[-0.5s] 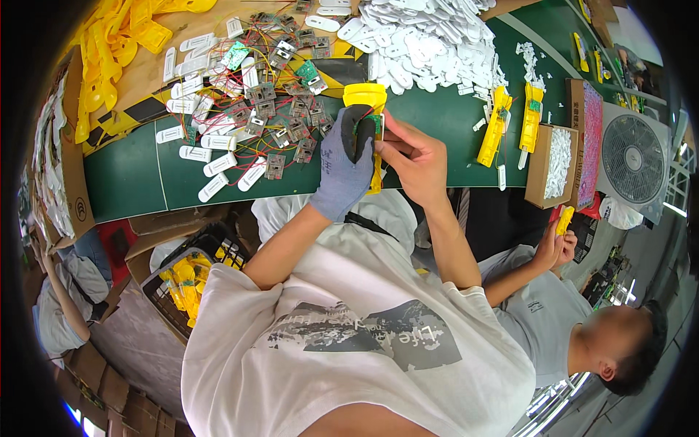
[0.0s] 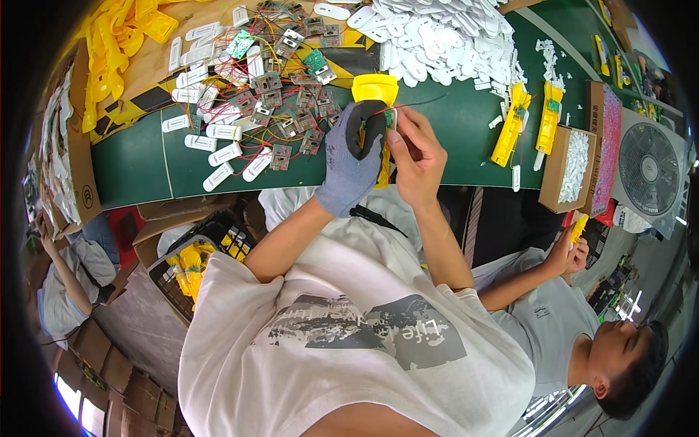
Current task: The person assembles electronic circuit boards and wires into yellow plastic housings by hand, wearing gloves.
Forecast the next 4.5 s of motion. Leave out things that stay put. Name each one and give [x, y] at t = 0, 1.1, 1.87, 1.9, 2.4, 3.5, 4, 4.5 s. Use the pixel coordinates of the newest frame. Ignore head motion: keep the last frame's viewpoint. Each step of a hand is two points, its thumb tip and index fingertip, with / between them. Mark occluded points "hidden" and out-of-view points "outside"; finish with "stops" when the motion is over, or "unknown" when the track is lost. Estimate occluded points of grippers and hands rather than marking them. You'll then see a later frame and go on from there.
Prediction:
yellow housing with circuit board: [380, 122] [373, 118] [189, 286] [189, 286] hidden hidden hidden hidden
yellow plastic housing: hidden outside outside outside outside [197, 172] [252, 89] [380, 144]
green circuit board with wires: hidden hidden hidden hidden hidden [331, 5] [355, 84] [395, 144]
left hand: [379, 124]/[379, 109] [374, 123]/[377, 105] [196, 299]/[175, 297] [207, 298]/[186, 294] outside [143, 170]/[175, 124] [202, 82]/[239, 58] [386, 150]/[378, 118]
right hand: [391, 133]/[393, 110] [386, 140]/[392, 108] [388, 69]/[395, 48] [393, 60]/[401, 40] [353, 116]/[355, 93] [334, 16]/outside [387, 79]/[370, 68] [404, 135]/[401, 143]

